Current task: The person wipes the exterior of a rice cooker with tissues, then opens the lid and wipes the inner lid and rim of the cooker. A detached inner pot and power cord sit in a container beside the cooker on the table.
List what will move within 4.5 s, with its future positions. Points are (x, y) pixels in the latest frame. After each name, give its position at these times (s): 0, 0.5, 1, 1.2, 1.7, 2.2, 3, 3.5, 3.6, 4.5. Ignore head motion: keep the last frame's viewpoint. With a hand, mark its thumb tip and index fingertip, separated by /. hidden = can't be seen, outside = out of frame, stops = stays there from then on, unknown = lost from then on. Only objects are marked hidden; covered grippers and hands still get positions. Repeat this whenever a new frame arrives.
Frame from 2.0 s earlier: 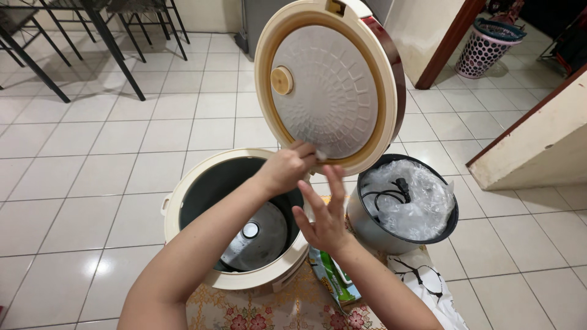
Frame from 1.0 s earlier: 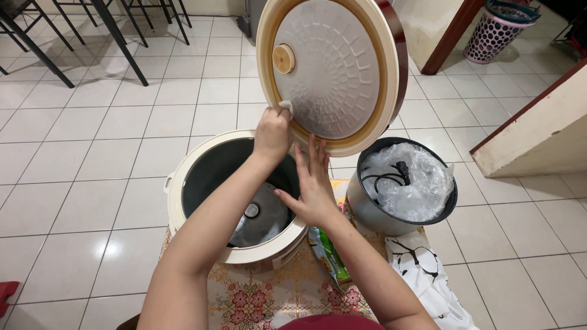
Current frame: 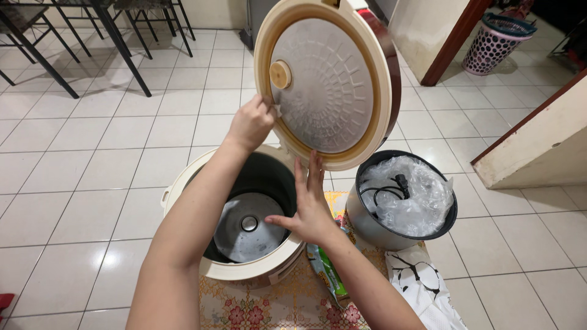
white tissue: (275, 109) (284, 27) (343, 34) (372, 95) (386, 53) (349, 165) (285, 128) (254, 65) (262, 53) (265, 73)
left hand: (271, 113)/(272, 111) (273, 26)/(279, 14) (334, 45)/(340, 28) (354, 107)/(365, 100) (368, 73)/(378, 51) (336, 165)/(344, 161) (279, 145)/(280, 143) (244, 72)/(250, 63) (249, 63)/(252, 50) (259, 71)/(261, 61)
right hand: (267, 222)/(302, 156) (267, 219)/(298, 154) (267, 220)/(296, 156) (268, 218)/(296, 156) (268, 220)/(293, 162) (268, 221)/(289, 167) (266, 222)/(292, 164) stops

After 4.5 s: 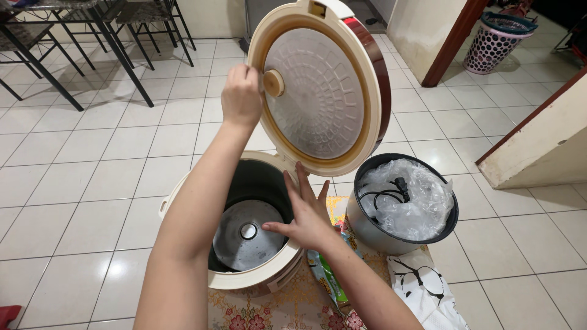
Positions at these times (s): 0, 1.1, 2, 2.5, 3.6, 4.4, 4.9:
white tissue: (260, 82) (296, 33) (267, 119) (294, 144) (379, 91) (380, 117) (305, 15)
left hand: (253, 81)/(255, 71) (288, 19)/(291, 15) (264, 126)/(263, 129) (295, 163)/(297, 155) (380, 91)/(365, 93) (380, 117)/(367, 114) (299, 7)/(291, 12)
right hand: (264, 230)/(288, 170) (264, 229)/(287, 169) (262, 230)/(283, 173) (266, 228)/(282, 178) (265, 228)/(274, 194) (264, 229)/(274, 188) (265, 231)/(273, 198)

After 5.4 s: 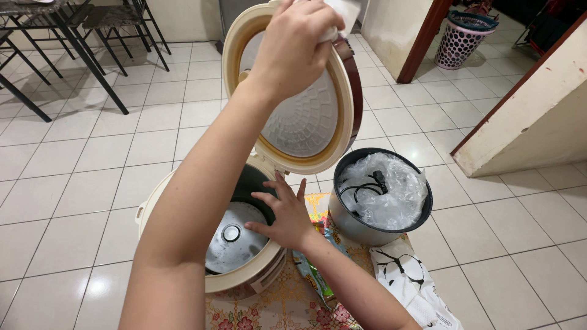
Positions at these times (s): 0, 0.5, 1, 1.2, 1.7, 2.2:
white tissue: (341, 16) outside (333, 12) (306, 36) (258, 77) (228, 104)
left hand: (321, 33)/(330, 26) outside/(268, 2) (317, 8)/(325, 11) outside/(282, 2) outside/(243, 7) (223, 97)/(233, 105)

